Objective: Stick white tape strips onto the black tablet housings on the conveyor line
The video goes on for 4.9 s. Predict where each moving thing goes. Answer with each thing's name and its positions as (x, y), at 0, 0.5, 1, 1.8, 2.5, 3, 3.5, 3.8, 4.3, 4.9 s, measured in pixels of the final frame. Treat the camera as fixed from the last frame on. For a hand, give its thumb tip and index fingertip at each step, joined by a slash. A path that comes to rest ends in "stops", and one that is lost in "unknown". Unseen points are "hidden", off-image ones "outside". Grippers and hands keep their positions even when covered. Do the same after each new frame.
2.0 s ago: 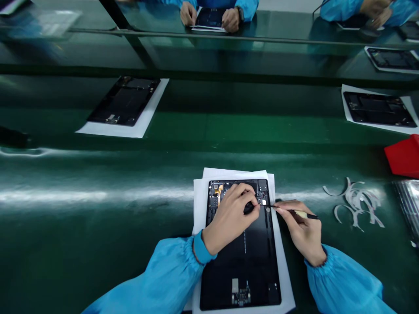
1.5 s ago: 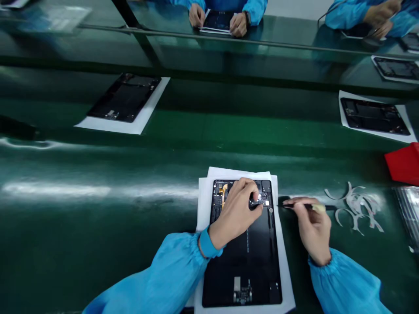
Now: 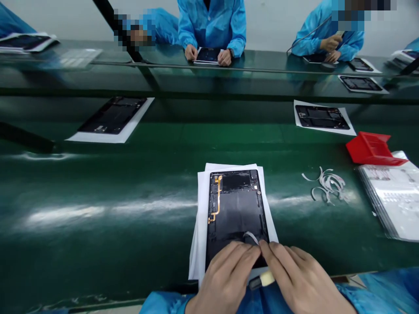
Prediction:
black tweezers with cream band: (264, 279) (277, 220) (350, 197) (249, 192) stops
white tape backing strip: (251, 237) (258, 229) (339, 190) hidden hidden hidden hidden hidden hidden hidden
right hand: (279, 270)/(259, 248) (284, 214)/(274, 218) (351, 199)/(345, 185) (238, 199)/(243, 197) (238, 193)/(241, 193) (239, 193)/(239, 192) (240, 193)/(239, 193) (240, 193)/(239, 193) (242, 191)/(239, 192) (243, 191)/(238, 192)

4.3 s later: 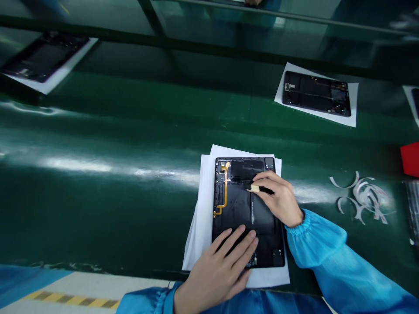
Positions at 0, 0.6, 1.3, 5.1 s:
black tweezers with cream band: (259, 188) (258, 188) (260, 185) (307, 203)
left hand: (253, 270)/(258, 242) (254, 271)/(258, 242) (260, 281)/(252, 235) (250, 255)/(256, 240)
right hand: (253, 188)/(249, 189) (254, 187)/(248, 188) (253, 185)/(251, 176) (296, 204)/(288, 204)

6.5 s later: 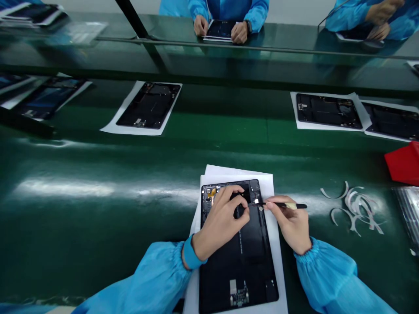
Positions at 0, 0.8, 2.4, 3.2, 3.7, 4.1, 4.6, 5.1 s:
black tweezers with cream band: (287, 206) (285, 208) hidden outside (269, 244) (400, 247) (268, 229) (257, 214)
white tape backing strip: hidden hidden (239, 282) (245, 278) (253, 254) (357, 222) hidden hidden
dark adhesive tape strip: hidden hidden (240, 293) hidden hidden hidden (243, 233) hidden
left hand: (243, 208)/(246, 210) (245, 208)/(247, 210) (243, 308)/(252, 303) (238, 307)/(252, 294) unknown

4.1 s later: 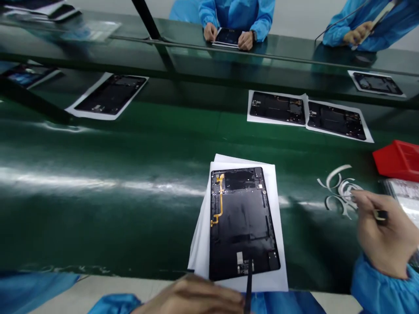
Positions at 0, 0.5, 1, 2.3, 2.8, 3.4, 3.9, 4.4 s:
black tweezers with cream band: (380, 215) (272, 204) (262, 194) (252, 195) stops
right hand: (355, 200)/(351, 194) (257, 207)/(255, 186) (242, 200)/(243, 203) (249, 194)/(241, 196) (247, 195)/(241, 196) (247, 194)/(242, 196) (247, 193)/(242, 196) (247, 194)/(243, 193)

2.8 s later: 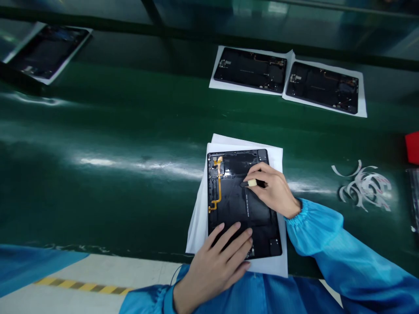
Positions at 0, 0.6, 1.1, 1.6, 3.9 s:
black tweezers with cream band: (254, 183) (254, 181) (254, 181) (253, 182) (211, 70)
black tablet housing on white sheet: (243, 203) (243, 203) (243, 203) (243, 203) (173, 52)
black tablet housing on white sheet: (250, 70) (250, 70) (250, 70) (250, 70) outside
left hand: (251, 262)/(252, 242) (252, 262)/(252, 239) (252, 263)/(252, 241) (253, 266)/(251, 236) outside
right hand: (250, 182)/(242, 183) (250, 181)/(244, 183) (250, 180)/(243, 183) (249, 181)/(245, 180) (202, 52)/(205, 57)

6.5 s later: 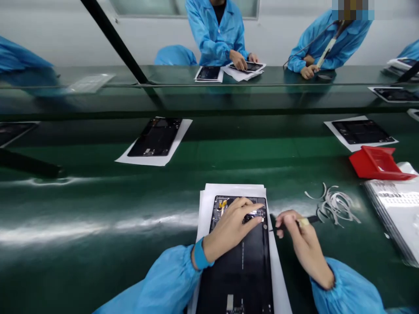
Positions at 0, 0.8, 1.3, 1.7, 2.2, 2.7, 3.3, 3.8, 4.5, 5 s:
black tweezers with cream band: (300, 222) (293, 234) (286, 229) (294, 239) (290, 229) (305, 218) (249, 273) outside (278, 241) (364, 229)
white tape backing strip: hidden hidden hidden hidden hidden hidden (242, 260) (243, 278) (263, 265) (346, 213)
dark adhesive tape strip: hidden hidden hidden hidden hidden hidden hidden (244, 289) (254, 278) (263, 269)
left hand: (261, 220)/(266, 208) (255, 221)/(256, 225) (253, 222)/(255, 225) (253, 220)/(255, 223) (252, 221)/(254, 224) (243, 222)/(247, 214) (238, 278)/(248, 276) (246, 293)/(252, 296) unknown
right hand: (285, 214)/(277, 220) (273, 228)/(271, 229) (269, 226)/(267, 227) (275, 230)/(273, 230) (272, 224)/(271, 225) (287, 214)/(276, 223) (249, 261)/(242, 264) (270, 301)/(244, 282) (285, 243)/(273, 238) (363, 230)/(353, 207)

